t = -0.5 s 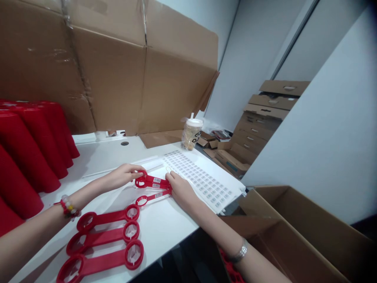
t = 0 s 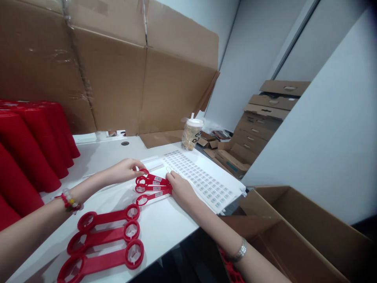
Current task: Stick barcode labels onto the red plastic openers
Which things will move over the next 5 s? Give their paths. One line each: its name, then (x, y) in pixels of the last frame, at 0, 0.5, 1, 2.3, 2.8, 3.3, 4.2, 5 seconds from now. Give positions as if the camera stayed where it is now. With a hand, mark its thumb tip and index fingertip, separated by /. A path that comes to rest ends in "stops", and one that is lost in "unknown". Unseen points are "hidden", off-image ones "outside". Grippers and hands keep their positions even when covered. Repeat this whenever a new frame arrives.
stack of red plastic openers: (156, 186) (157, 188) (156, 185) (150, 186) (156, 184) (74, 199) hidden outside
left hand: (147, 174)/(147, 171) (150, 194)/(154, 180) (150, 189)/(152, 182) (149, 192)/(153, 182) (155, 187)/(157, 181) (111, 194)/(111, 196) (9, 264)/outside outside
right hand: (174, 186)/(168, 185) (177, 187)/(169, 185) (170, 189)/(165, 187) (162, 188)/(160, 184) (162, 191)/(165, 172) (135, 194)/(131, 178) (60, 239)/(58, 236) (60, 231)/(65, 213)

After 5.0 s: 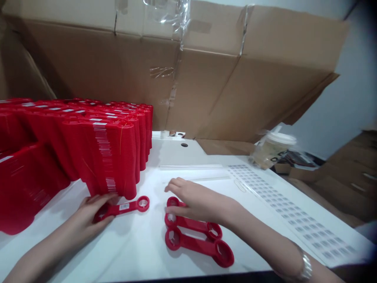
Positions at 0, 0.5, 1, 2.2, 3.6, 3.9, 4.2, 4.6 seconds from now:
stack of red plastic openers: (124, 208) (118, 209) (111, 212) stops
stack of red plastic openers: (187, 211) (188, 209) (183, 197) (170, 245) (195, 231) (191, 221) (182, 196) (179, 195)
right hand: (169, 212)/(166, 197) (198, 217)/(198, 216) (195, 208)/(193, 202) outside/(207, 241) (223, 217)/(213, 226) (213, 207)/(211, 218) (189, 190)/(197, 201) (192, 177)/(193, 175)

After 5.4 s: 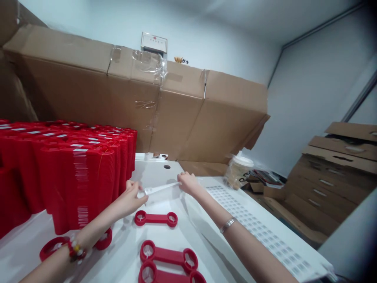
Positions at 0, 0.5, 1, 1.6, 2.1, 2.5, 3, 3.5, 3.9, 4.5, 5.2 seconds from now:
stack of red plastic openers: (156, 219) (156, 219) (156, 219) (158, 219) (169, 217) (184, 215) (184, 212) (202, 196) (217, 189) (213, 195) (219, 200)
curled barcode label sheet: (160, 191) (185, 178) (193, 169) (215, 174) (213, 178) (220, 182) (214, 181) (226, 174) (258, 165) (252, 168) (261, 165)
left hand: (148, 194)/(146, 189) (170, 192)/(168, 192) (190, 202)/(188, 191) (162, 225)/(162, 219) unknown
right hand: (177, 184)/(178, 177) (201, 158)/(195, 149) (187, 186)/(179, 181) (205, 193)/(205, 184) (199, 198)/(200, 188) (208, 200)/(199, 190) (202, 202)/(201, 198) (216, 189)/(217, 191) (240, 189)/(242, 191) (232, 191)/(232, 192) (234, 195)/(232, 192)

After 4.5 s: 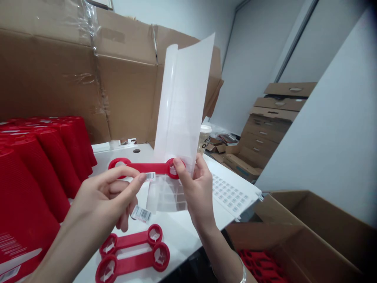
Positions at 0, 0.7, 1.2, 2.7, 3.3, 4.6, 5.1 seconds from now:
stack of red plastic openers: (148, 168) (150, 172) (152, 173) (155, 162) (151, 166) (157, 176) (158, 180)
curled barcode label sheet: (180, 126) (179, 119) (183, 99) (190, 128) (193, 118) (170, 138) (174, 141)
left hand: (149, 173)/(142, 185) (147, 170)/(141, 182) (148, 173)/(140, 183) (149, 189)/(157, 163) (133, 156)/(117, 144) (132, 165)/(127, 189) (130, 193)/(129, 197)
right hand: (176, 158)/(179, 158) (174, 162)/(176, 159) (173, 169)/(184, 172) (190, 152)/(188, 152) (185, 155)/(188, 155) (183, 162)/(178, 167) (180, 163)/(175, 154)

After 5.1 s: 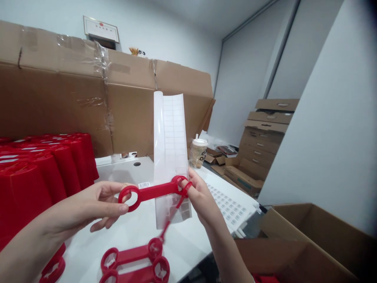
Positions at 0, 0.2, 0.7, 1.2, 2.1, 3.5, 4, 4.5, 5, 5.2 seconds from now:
stack of red plastic openers: (158, 191) (157, 191) (155, 190) (156, 198) (156, 197) (153, 191) (161, 203) (159, 190) (149, 211) (134, 229)
curled barcode label sheet: (171, 157) (168, 159) (158, 156) (150, 148) (150, 144) (164, 152) (163, 163) (164, 160) (149, 177) (136, 186)
left hand: (135, 203)/(133, 207) (135, 180)/(132, 198) (146, 193)/(140, 195) (149, 196)/(143, 198) (150, 195)/(145, 196) unknown
right hand: (177, 176)/(173, 168) (176, 181)/(171, 170) (177, 188)/(171, 183) (174, 197)/(169, 188) (175, 197)/(169, 186) (176, 182)/(169, 173) (176, 186)/(171, 174) (177, 184)/(172, 175) (170, 190)/(159, 180) (155, 201)/(141, 187)

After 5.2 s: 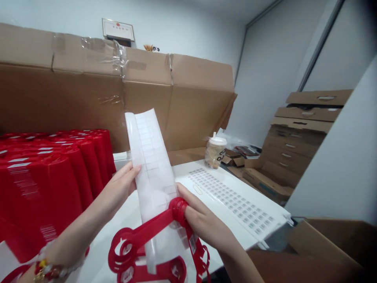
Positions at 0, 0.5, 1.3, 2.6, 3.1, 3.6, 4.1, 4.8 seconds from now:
stack of red plastic openers: (153, 227) (169, 221) (162, 248) (166, 205) (170, 201) (166, 212) (162, 223) (159, 229)
curled barcode label sheet: (154, 185) (135, 171) (163, 197) (169, 215) (176, 213) (175, 213) (168, 213) (164, 214)
left hand: (144, 163)/(151, 160) (133, 159)/(141, 165) (166, 180)/(167, 188) (168, 209)/(175, 197) (169, 209)/(168, 206) (166, 199)/(166, 188) (151, 169)/(153, 166) (141, 161)/(142, 162)
right hand: (173, 201)/(159, 186) (189, 189)/(177, 184) (185, 214)/(166, 206) (181, 193)/(177, 181) (186, 193)/(184, 197) (187, 201)/(178, 203) (188, 211)/(167, 202) (187, 214)/(169, 210)

